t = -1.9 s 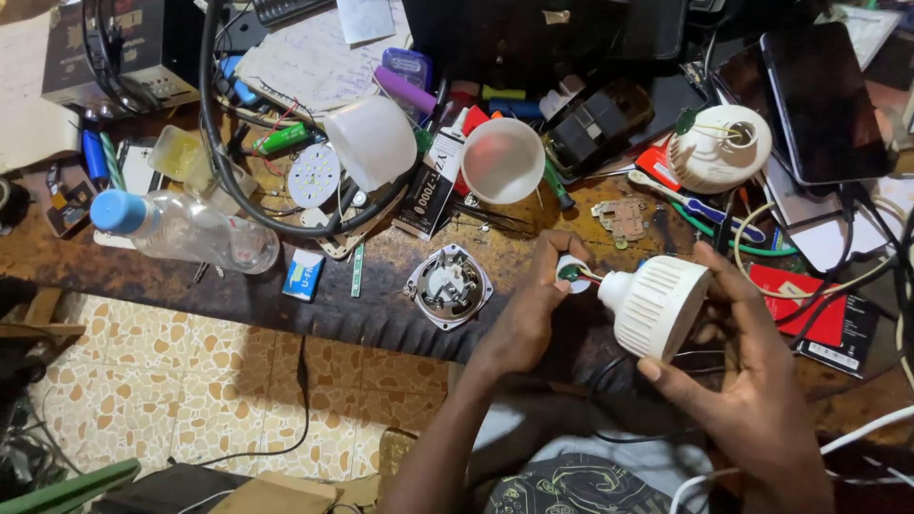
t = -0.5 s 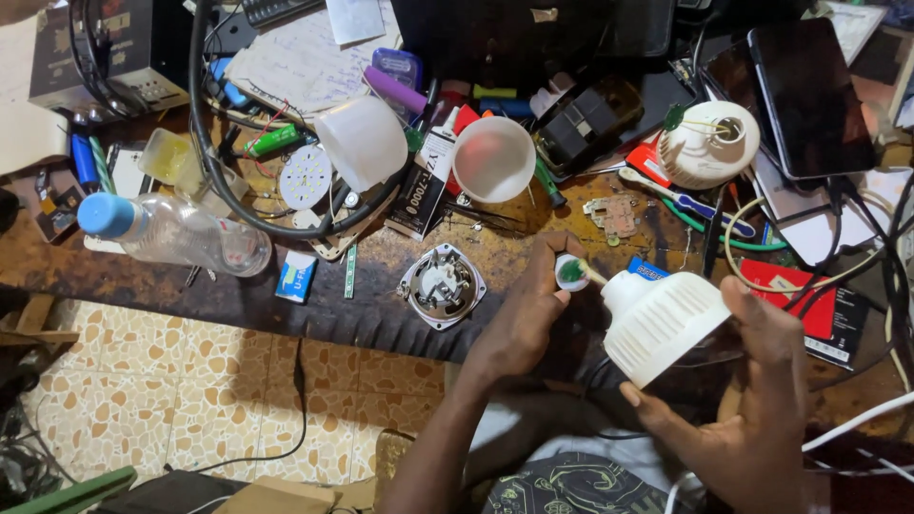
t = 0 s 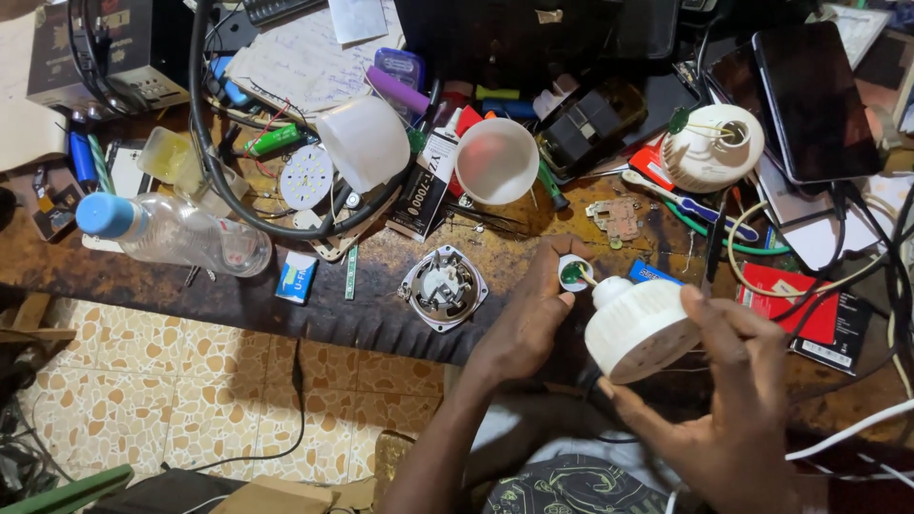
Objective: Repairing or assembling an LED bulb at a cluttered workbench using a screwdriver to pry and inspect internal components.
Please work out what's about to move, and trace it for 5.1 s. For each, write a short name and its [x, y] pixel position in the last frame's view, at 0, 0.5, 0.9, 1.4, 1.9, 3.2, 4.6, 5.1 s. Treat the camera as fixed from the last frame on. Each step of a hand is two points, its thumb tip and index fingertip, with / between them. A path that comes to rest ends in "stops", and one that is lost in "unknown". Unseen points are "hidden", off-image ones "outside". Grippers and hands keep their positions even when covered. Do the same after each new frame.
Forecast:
white LED bulb housing with wired base cap: [638, 328] [626, 322] [624, 310] [639, 298] [639, 300] [640, 333] [641, 304] [626, 310]
left hand: [569, 300]/[588, 262] [570, 285]/[589, 263] [565, 273]/[585, 266] [566, 279]/[586, 264] [567, 278]/[587, 263] [582, 278]/[595, 280] [574, 282]/[588, 271] [569, 276]/[582, 259]
right hand: [614, 385]/[698, 298] [607, 381]/[672, 281] [609, 369]/[675, 267] [628, 355]/[692, 254] [630, 362]/[687, 265] [630, 388]/[673, 330] [637, 367]/[688, 266] [656, 358]/[701, 277]

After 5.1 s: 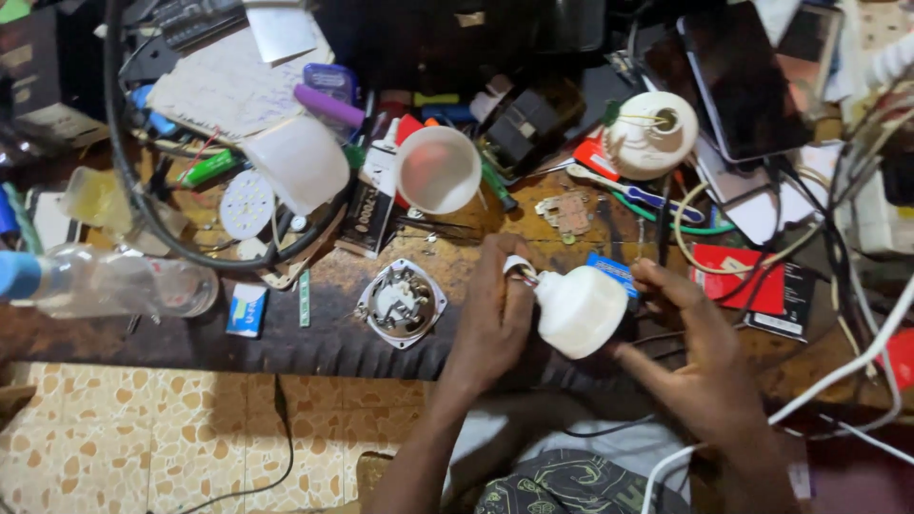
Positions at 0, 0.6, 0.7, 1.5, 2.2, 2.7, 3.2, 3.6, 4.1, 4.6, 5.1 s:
white LED bulb housing with wired base cap: [577, 308] [553, 301] [545, 297] [536, 262] [544, 272] [552, 257] [551, 252] [550, 247] [556, 260] stops
green-handled screwdriver: [494, 178] [494, 178] [494, 178] [493, 185] [574, 181] [505, 321] [458, 302] [466, 303] [772, 321] [728, 350] [727, 343]
left hand: [516, 281]/[527, 262] [491, 277]/[497, 263] [481, 275]/[489, 257] [483, 278]/[483, 255] [485, 281]/[488, 256] [497, 284]/[490, 259] [499, 281]/[493, 246] [496, 282]/[492, 245] [498, 283]/[501, 263] stops
right hand: [613, 352]/[645, 266] [662, 291]/[657, 280] [660, 289]/[655, 281] [516, 199]/[499, 163] [598, 218]/[591, 185] [578, 349]/[532, 317] [502, 326]/[458, 304] [522, 328]/[483, 302] [802, 337]/[830, 346] [751, 363]/[756, 355] [748, 355]/[753, 347]

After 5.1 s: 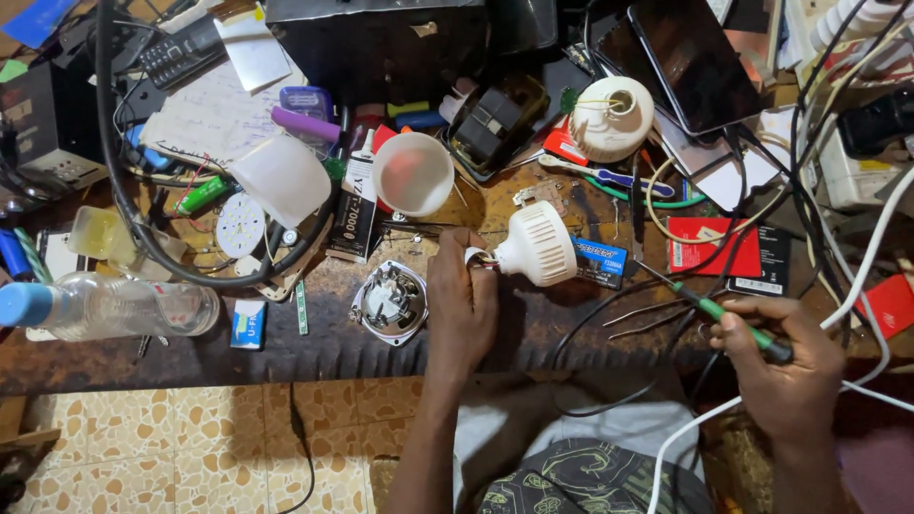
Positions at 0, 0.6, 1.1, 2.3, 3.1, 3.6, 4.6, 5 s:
green-handled screwdriver: [710, 308] [608, 338] [547, 304] [541, 299] [541, 296] [539, 294] [567, 294] [576, 273]
left hand: [478, 269]/[481, 252] [472, 277]/[482, 252] [472, 275]/[480, 250] [474, 275]/[482, 253] [474, 272]/[480, 251] [474, 272]/[480, 250] [475, 275]/[486, 252] [477, 280]/[477, 230]
right hand: [728, 316]/[732, 308] [645, 357]/[638, 337] [577, 318]/[569, 301] [569, 308]/[563, 294] [564, 305]/[562, 294] [564, 303]/[564, 295] [599, 290]/[586, 289] [608, 268]/[596, 265]

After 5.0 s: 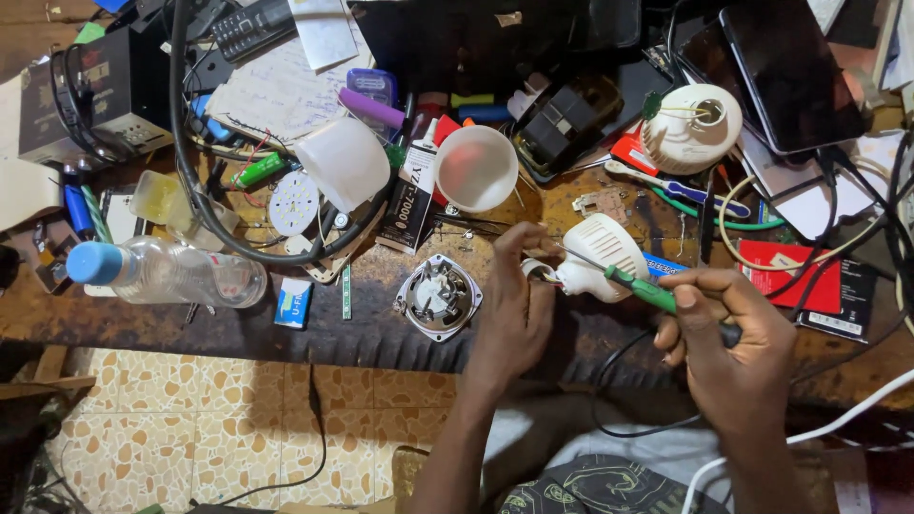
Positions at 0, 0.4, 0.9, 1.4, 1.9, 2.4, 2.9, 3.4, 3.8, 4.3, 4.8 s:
green-handled screwdriver: [644, 290] [627, 289] [619, 291] [616, 289] [611, 292] [611, 292] [612, 291] [631, 314] [613, 324] [597, 320] [600, 316]
left hand: [535, 285]/[544, 235] [536, 290]/[561, 228] [535, 281]/[558, 238] [530, 289]/[557, 239] [532, 281]/[557, 247] [530, 280]/[555, 246] [532, 281]/[557, 241] [530, 284]/[537, 223] [536, 283]/[542, 248] [538, 283]/[546, 262] [537, 282]/[546, 259]
right hand: [684, 289]/[667, 284] [657, 295]/[654, 285] [645, 306]/[649, 292] [638, 306]/[647, 289] [634, 312]/[643, 295] [633, 310]/[641, 297] [635, 308]/[641, 292] [658, 327]/[663, 315] [641, 344]/[642, 329] [615, 341]/[620, 324] [620, 337]/[628, 320]

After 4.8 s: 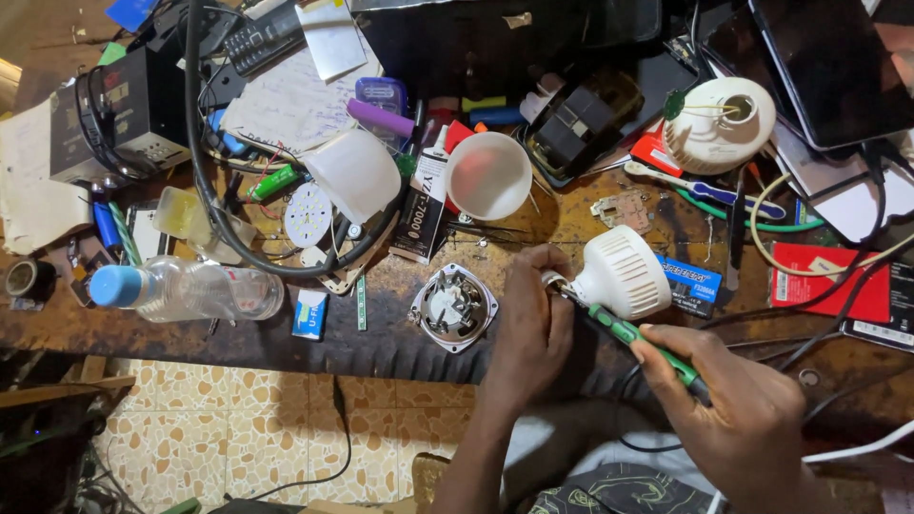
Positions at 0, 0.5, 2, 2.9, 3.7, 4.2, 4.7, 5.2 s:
white LED bulb housing with wired base cap: [621, 274] [623, 272] [615, 256] [608, 242] [606, 248] [601, 245] [603, 254] [602, 253]
green-handled screwdriver: [621, 328] [620, 329] [576, 294] [573, 286] [563, 288] [578, 294] stops
left hand: [554, 293]/[563, 268] [556, 292]/[564, 274] [544, 287]/[555, 266] stops
right hand: [643, 351]/[652, 333] [641, 354]/[644, 336] [591, 330]/[604, 327] [569, 304]/[601, 295] [595, 303]/[600, 309] [602, 333]/[596, 337] [576, 314]/[627, 333] [577, 312]/[618, 335]

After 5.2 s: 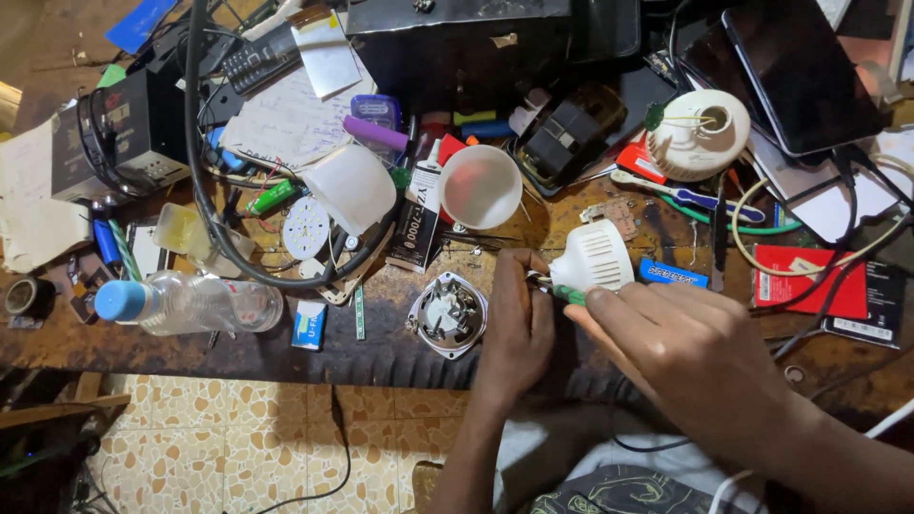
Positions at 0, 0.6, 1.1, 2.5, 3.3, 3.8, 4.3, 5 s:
green-handled screwdriver: [573, 294] [569, 298] [571, 297] [550, 287] [547, 292] stops
left hand: [533, 291]/[544, 275] [536, 291]/[543, 273] [557, 298]/[549, 272] [544, 290]/[541, 274] [541, 301]/[541, 277] [543, 293]/[540, 276] stops
right hand: [569, 313]/[608, 334] [573, 323]/[596, 326] [590, 325]/[601, 322] [596, 312]/[551, 278] [545, 312]/[586, 303] [572, 312]/[586, 312] [545, 315]/[576, 293] [545, 318]/[572, 297]

